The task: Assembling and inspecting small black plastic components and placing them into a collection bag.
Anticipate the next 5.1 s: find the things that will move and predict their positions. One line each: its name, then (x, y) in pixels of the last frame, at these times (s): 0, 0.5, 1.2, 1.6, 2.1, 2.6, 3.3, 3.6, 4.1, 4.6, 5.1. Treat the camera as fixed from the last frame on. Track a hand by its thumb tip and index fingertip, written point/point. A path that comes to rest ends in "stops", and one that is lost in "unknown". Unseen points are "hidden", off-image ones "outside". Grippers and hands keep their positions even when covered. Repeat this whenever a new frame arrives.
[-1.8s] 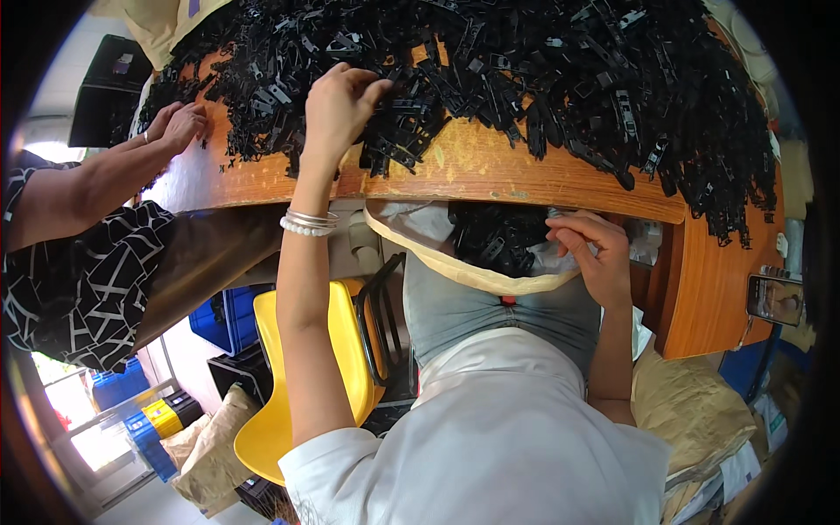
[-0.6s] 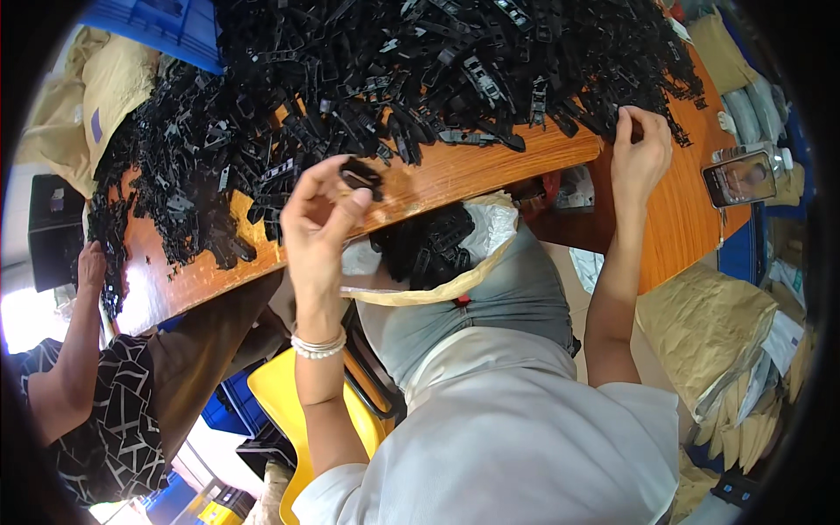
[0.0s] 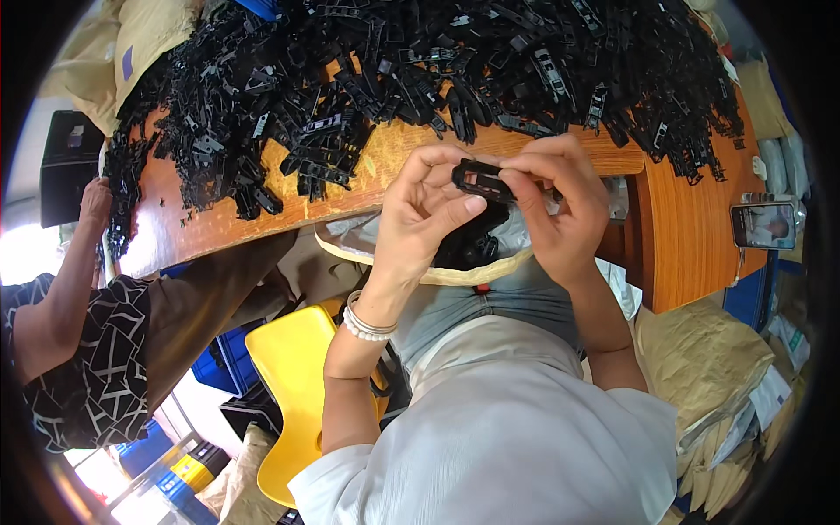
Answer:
black plastic frame piece: (483, 181) (477, 208) (490, 166) (467, 176) (451, 193) (480, 199) (454, 179) (447, 196) (457, 210) hidden hidden
black plastic lever piece: hidden hidden (386, 126) (449, 177) (440, 192) hidden hidden hidden hidden hidden hidden
black plastic cover strip: hidden hidden hidden hidden hidden hidden (428, 159) (435, 173) (451, 199) hidden hidden
left hand: (479, 205)/(465, 155) (484, 209)/(481, 171) (386, 127)/(380, 128) (444, 187)/(445, 175) (470, 201)/(464, 199) (317, 80)/(316, 79) (399, 184)/(405, 142) (432, 219)/(433, 164) (447, 234)/(442, 190) (338, 102)/(331, 98) (330, 94)/(322, 94)
right hand: (519, 166)/(515, 160) (498, 194)/(495, 187) (509, 176)/(505, 167) (492, 178)/(488, 182) (474, 206)/(475, 184) (505, 203)/(500, 182) (480, 186)/(475, 159) (477, 198)/(475, 160) (482, 210)/(473, 166) (501, 214)/(490, 202) (656, 151)/(655, 142)

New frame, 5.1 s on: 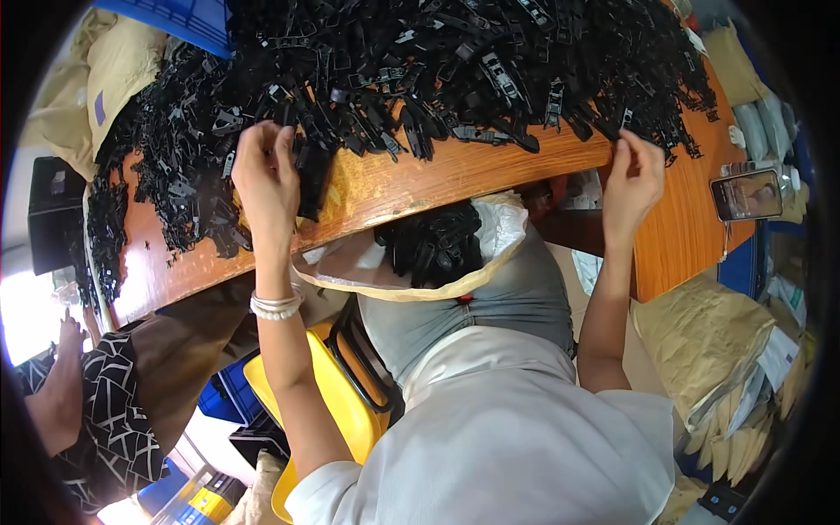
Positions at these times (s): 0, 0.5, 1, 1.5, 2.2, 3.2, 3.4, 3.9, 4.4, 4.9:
black plastic frame piece: hidden (408, 163) (431, 181) (451, 215) (500, 173) (410, 200) (408, 204) (418, 207) (438, 213) (436, 206)
black plastic lever piece: hidden hidden hidden hidden (304, 176) (384, 199) (393, 197) hidden hidden hidden
left hand: (286, 129)/(279, 131) (405, 182)/(398, 149) (430, 203)/(420, 170) (451, 238)/(441, 194) (303, 168)/(297, 165) (348, 200)/(355, 197) (368, 203)/(396, 224) (387, 197)/(395, 200) (276, 121)/(273, 110) (279, 135)/(274, 126)
right hand: (623, 138)/(622, 128) (628, 114)/(641, 117) (668, 126)/(671, 121) (458, 211)/(460, 188) (525, 180)/(511, 174) (439, 200)/(435, 194) (434, 208)/(431, 199) (438, 214)/(429, 189) (467, 213)/(459, 187) (463, 208)/(455, 181)

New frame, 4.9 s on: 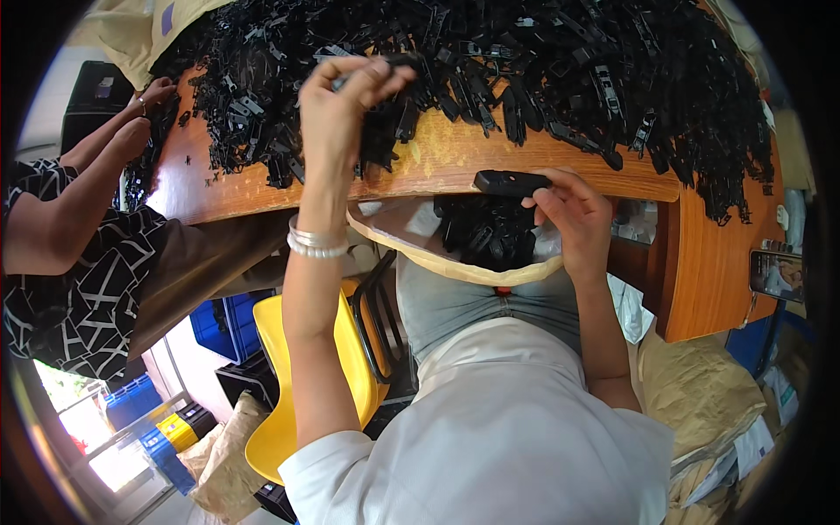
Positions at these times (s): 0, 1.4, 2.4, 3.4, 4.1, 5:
black plastic frame piece: (512, 184) (510, 204) hidden hidden hidden hidden
black plastic cover strip: (387, 66) (507, 193) hidden hidden hidden hidden
black plastic slotted piece: hidden hidden (344, 70) (513, 170) (527, 182) hidden
left hand: (381, 68)/(377, 60) (511, 229)/(511, 189) (344, 71)/(348, 60) (503, 157)/(526, 158) (532, 179)/(544, 171) (460, 157)/(459, 155)
right hand: (537, 193)/(535, 167) (533, 214)/(533, 176) (687, 199)/(686, 191) (679, 147)/(677, 135) (665, 174)/(665, 162) (715, 198)/(717, 185)

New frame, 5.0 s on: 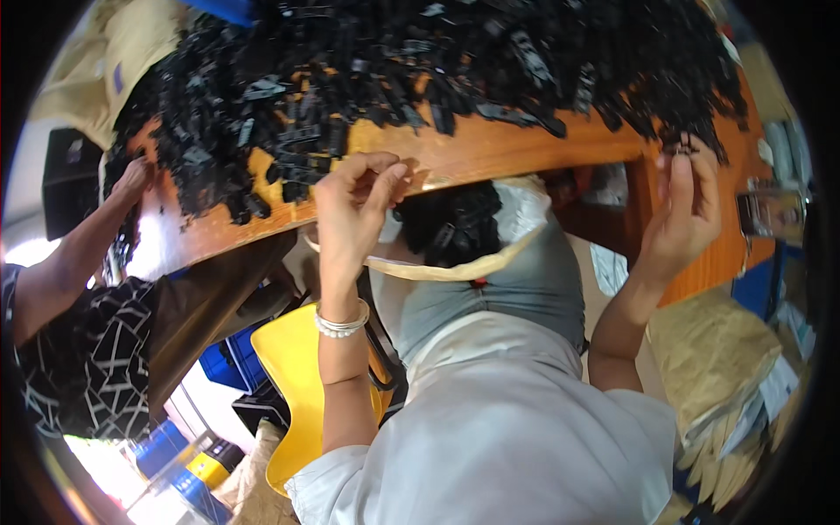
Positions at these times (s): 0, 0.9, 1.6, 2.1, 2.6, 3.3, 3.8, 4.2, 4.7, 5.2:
small black clip: (680, 147) (593, 138) (572, 149) (439, 162) hidden hidden hidden hidden hidden hidden
black plastic frame piece: hidden hidden hidden (412, 162) (419, 182) (504, 158) (516, 155) (512, 156) (490, 155) (462, 185)
black plastic lever piece: hidden hidden hidden hidden hidden hidden hidden (431, 94) (458, 150) (448, 184)
left hand: (396, 167)/(396, 165) (303, 93)/(300, 93) (298, 75)/(306, 57) (414, 179)/(386, 132) (430, 203)/(413, 157) (414, 100)/(416, 83) (425, 119)/(431, 97) (419, 118)/(413, 107) (442, 146)/(451, 167) (476, 196)/(476, 184)
right hand: (682, 158)/(682, 142) (601, 153)/(595, 137) (580, 165)/(574, 149) (476, 176)/(466, 162) (456, 194)/(444, 179) (522, 171)/(512, 160) (534, 166)/(527, 156) (532, 165)/(526, 149) (507, 171)/(504, 154) (487, 198)/(485, 164)

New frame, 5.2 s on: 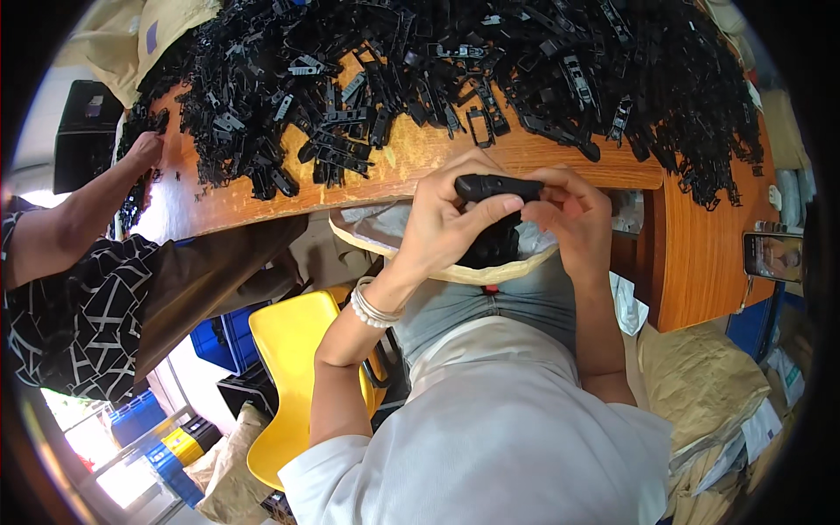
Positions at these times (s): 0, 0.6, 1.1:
black plastic frame piece: (501, 189) (523, 194) (515, 205)
left hand: (515, 201)/(515, 190) (341, 46)/(343, 38) (340, 34)/(339, 34)
right hand: (523, 205)/(524, 173) (545, 203)/(539, 178) (536, 214)/(532, 190)

